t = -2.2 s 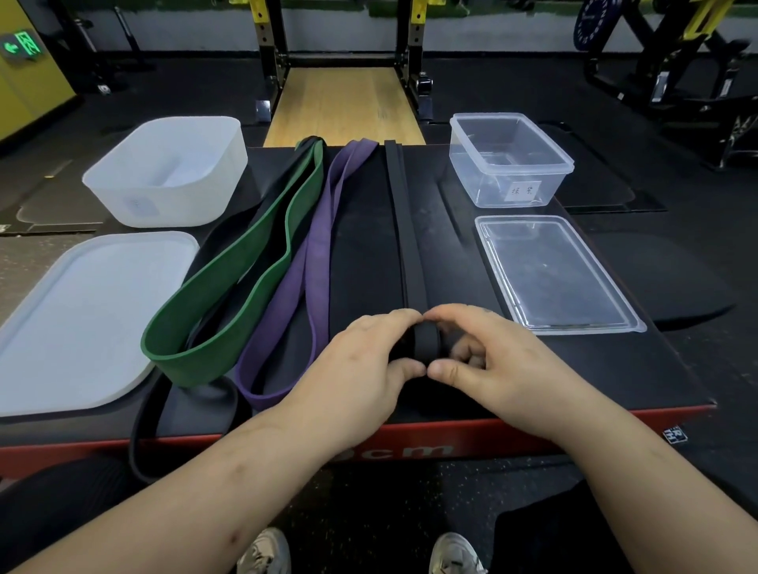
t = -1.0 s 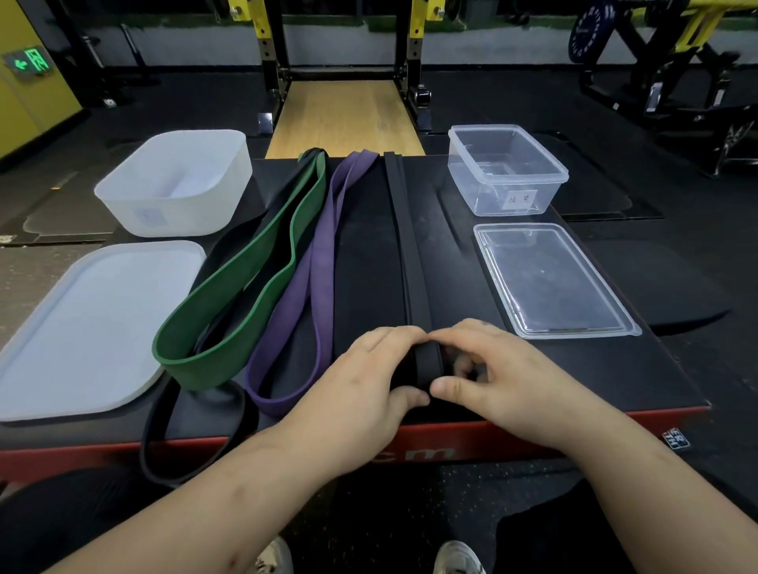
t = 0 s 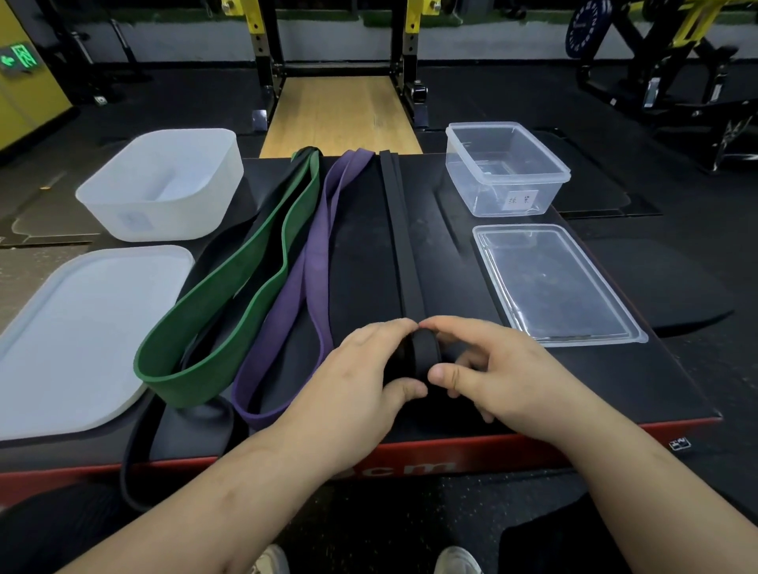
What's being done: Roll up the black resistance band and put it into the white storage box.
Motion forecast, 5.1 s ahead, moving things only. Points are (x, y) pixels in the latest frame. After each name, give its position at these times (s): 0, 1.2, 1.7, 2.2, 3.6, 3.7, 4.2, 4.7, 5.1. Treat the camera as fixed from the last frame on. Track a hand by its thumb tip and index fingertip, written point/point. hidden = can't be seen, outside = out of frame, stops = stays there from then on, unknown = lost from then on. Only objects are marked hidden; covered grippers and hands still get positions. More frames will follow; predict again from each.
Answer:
left hand: (425, 379)/(418, 308) (445, 407)/(426, 325) (431, 400)/(433, 325) (430, 370)/(420, 299) (445, 391)/(430, 317) (442, 392)/(431, 309) (428, 364)/(420, 289) (435, 365)/(425, 294) (447, 415)/(428, 313)
right hand: (430, 371)/(419, 319) (444, 389)/(428, 346) (433, 379)/(423, 330) (431, 370)/(421, 311) (443, 374)/(428, 326) (442, 359)/(423, 319) (428, 362)/(417, 299) (437, 362)/(421, 304) (436, 378)/(418, 345)

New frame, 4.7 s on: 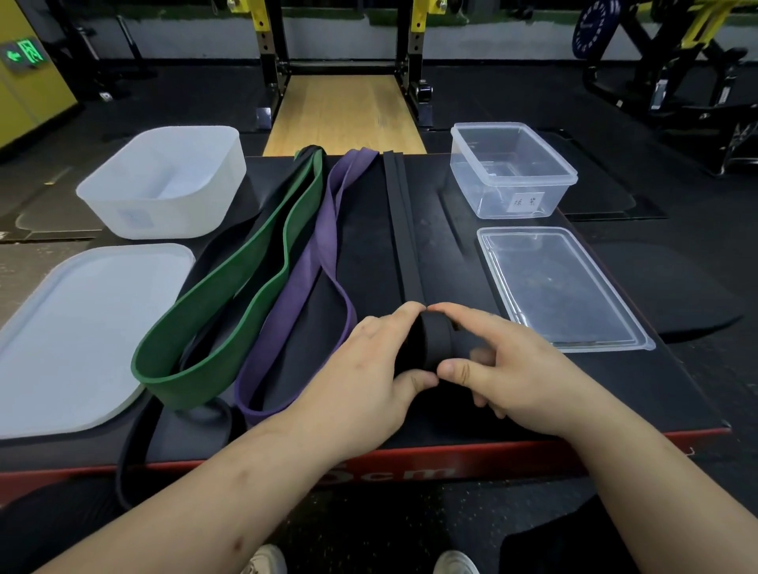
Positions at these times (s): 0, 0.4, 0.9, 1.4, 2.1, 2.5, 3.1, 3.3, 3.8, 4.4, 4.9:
black resistance band: (411, 282) (415, 302) (416, 288) (413, 274) (418, 299) (415, 288) (413, 276) (412, 276) (417, 292) (417, 288) (416, 279)
left hand: (437, 370)/(428, 297) (449, 423)/(431, 317) (443, 389)/(428, 298) (431, 360)/(420, 281) (441, 417)/(427, 319) (450, 401)/(427, 297) (437, 365)/(427, 280) (436, 364)/(424, 281) (451, 415)/(428, 312) (440, 403)/(424, 306) (438, 383)/(425, 292)
right hand: (439, 367)/(423, 308) (438, 384)/(420, 349) (436, 383)/(427, 310) (434, 365)/(427, 289) (447, 404)/(428, 342) (445, 374)/(430, 315) (435, 370)/(432, 284) (436, 362)/(428, 289) (450, 402)/(432, 340) (446, 381)/(434, 317) (439, 371)/(431, 304)

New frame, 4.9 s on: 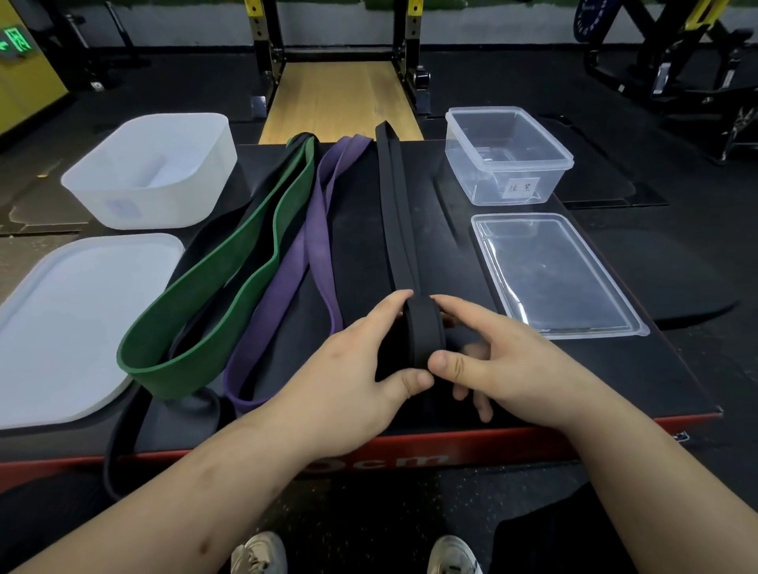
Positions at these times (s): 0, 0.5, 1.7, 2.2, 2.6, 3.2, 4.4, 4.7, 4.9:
black resistance band: (405, 266) (406, 279) (409, 276) (407, 264) (407, 291) (408, 281) (411, 291) (416, 291) (418, 287)
left hand: (428, 371)/(415, 280) (442, 400)/(433, 308) (446, 401)/(431, 301) (433, 376)/(423, 284) (444, 414)/(437, 332) (447, 391)/(430, 296) (442, 395)/(433, 295) (439, 385)/(416, 271) (438, 369)/(422, 275)
right hand: (428, 359)/(421, 292) (437, 356)/(421, 310) (437, 360)/(419, 301) (426, 355)/(418, 280) (430, 399)/(418, 326) (435, 359)/(423, 293) (433, 357)/(418, 307) (435, 338)/(418, 278) (432, 352)/(424, 266)

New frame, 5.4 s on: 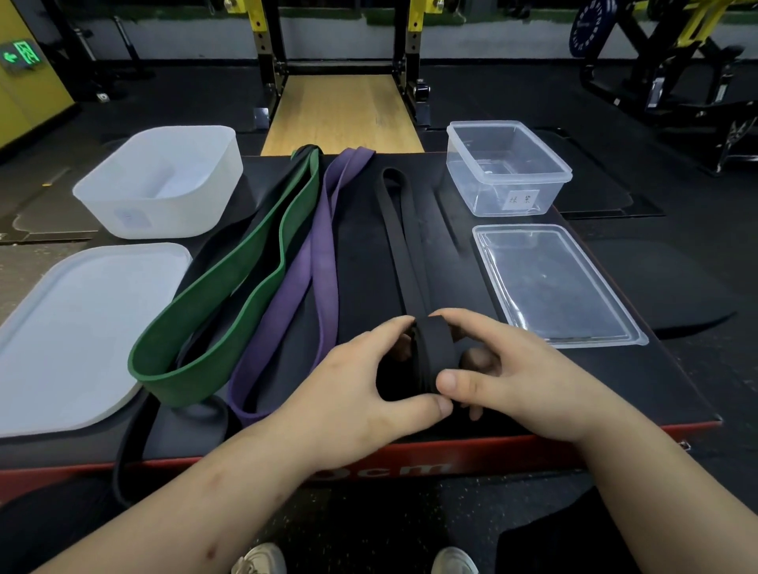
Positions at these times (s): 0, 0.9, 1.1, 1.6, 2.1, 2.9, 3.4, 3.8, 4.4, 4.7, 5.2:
black resistance band: (426, 320) (419, 295) (425, 311) (440, 331) (442, 330) (439, 326) (440, 326) (438, 325) (445, 326) (444, 324) (445, 302)
left hand: (447, 403)/(447, 326) (440, 362)/(438, 289) (442, 390)/(445, 313) (463, 418)/(463, 329) (462, 411)/(447, 323) (455, 395)/(429, 313) (455, 392)/(431, 315) (454, 381)/(436, 316) (445, 411)/(451, 327) (451, 410)/(455, 316) (459, 380)/(438, 277)
right hand: (438, 382)/(424, 325) (428, 360)/(424, 285) (439, 384)/(424, 301) (456, 409)/(432, 327) (456, 390)/(432, 327) (428, 290)/(420, 267) (416, 299)/(412, 270) (471, 426)/(437, 304) (455, 387)/(433, 324) (458, 365)/(433, 327) (445, 365)/(437, 279)

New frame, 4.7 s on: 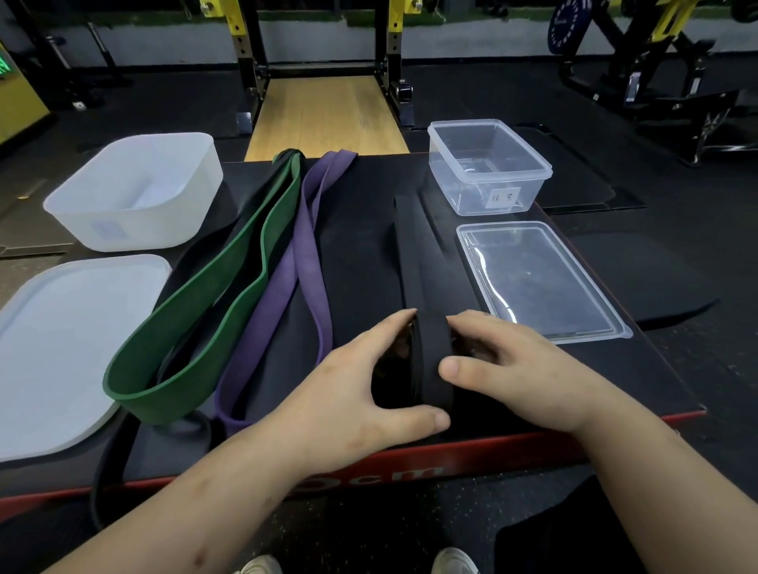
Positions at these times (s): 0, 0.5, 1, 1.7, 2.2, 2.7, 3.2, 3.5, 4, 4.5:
black resistance band: (429, 328) (429, 305) (431, 340) (430, 305) (437, 336) (436, 317) (434, 313) (439, 330) (426, 303) (416, 291)
left hand: (439, 415)/(439, 319) (446, 384)/(422, 280) (451, 425)/(440, 327) (444, 372)/(434, 285) (456, 406)/(441, 337) (454, 381)/(440, 297) (438, 376)/(435, 305) (450, 396)/(436, 323) (433, 359)/(442, 302) (408, 337)/(414, 295)
right hand: (443, 369)/(418, 331) (431, 370)/(420, 282) (442, 379)/(419, 331) (434, 349)/(427, 272) (447, 364)/(422, 319) (440, 355)/(429, 276) (440, 355)/(429, 272) (446, 347)/(427, 297) (443, 304)/(427, 295) (426, 307)/(420, 291)

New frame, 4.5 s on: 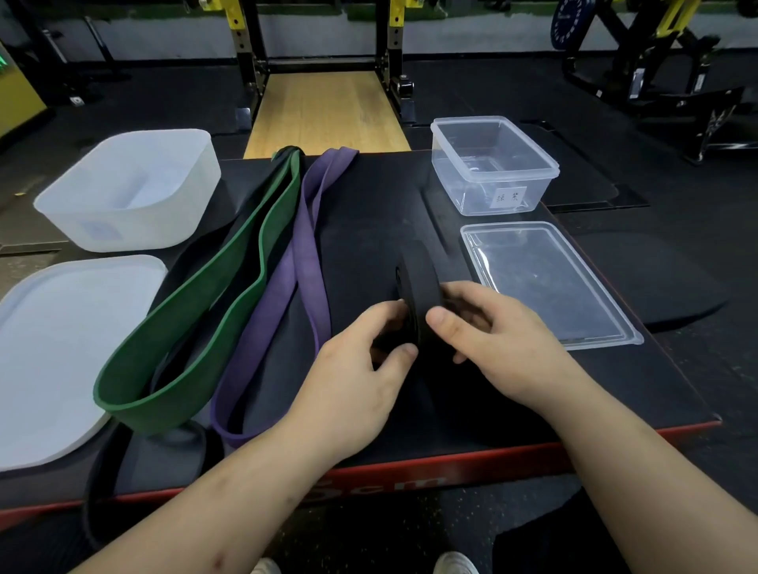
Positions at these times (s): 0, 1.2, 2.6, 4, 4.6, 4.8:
black resistance band: (420, 296) (426, 305) (419, 347) (407, 386) (379, 341) (305, 282)
left hand: (412, 344)/(418, 300) (417, 353)/(420, 311) (355, 334)/(366, 324) (425, 449)/(396, 329) (386, 408)/(372, 288) (307, 339)/(300, 230)
right hand: (431, 314)/(424, 296) (461, 293)/(415, 296) (464, 356)/(438, 303) (415, 461)/(389, 319) (388, 412)/(364, 294) (313, 349)/(282, 247)

